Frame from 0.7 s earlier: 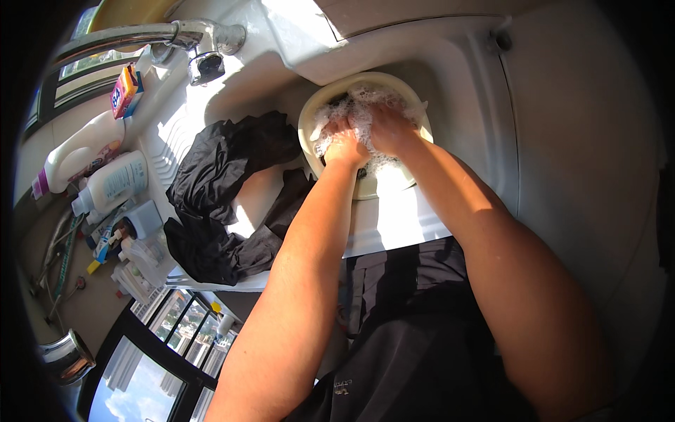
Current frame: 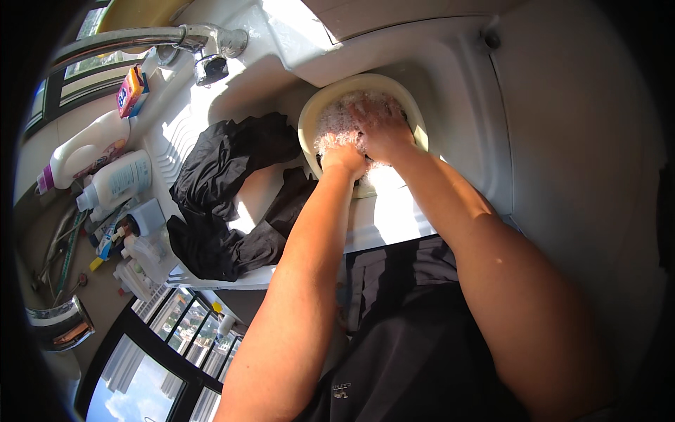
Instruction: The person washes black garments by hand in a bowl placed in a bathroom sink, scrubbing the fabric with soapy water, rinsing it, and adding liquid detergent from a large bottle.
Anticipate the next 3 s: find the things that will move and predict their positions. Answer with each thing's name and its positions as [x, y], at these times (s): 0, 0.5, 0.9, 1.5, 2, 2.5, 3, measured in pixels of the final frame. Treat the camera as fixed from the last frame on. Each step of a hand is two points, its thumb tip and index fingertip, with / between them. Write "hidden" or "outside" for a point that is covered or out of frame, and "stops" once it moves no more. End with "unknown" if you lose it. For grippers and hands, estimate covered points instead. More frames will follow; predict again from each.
wet black garment: [364, 153] [363, 155] [359, 124] [359, 140] [335, 151] [346, 148] [353, 119]
left hand: [366, 159]/[356, 153] [371, 146]/[354, 140] [364, 150]/[350, 129] [317, 140]/[313, 112] [282, 153]/[272, 136] [242, 137]/[232, 107] [374, 173]/[379, 140]
right hand: [367, 130]/[355, 103] [370, 127]/[364, 119] [380, 136]/[380, 114] [379, 141]/[393, 117] [382, 148]/[389, 111] [423, 121]/[416, 104] [364, 127]/[405, 102]

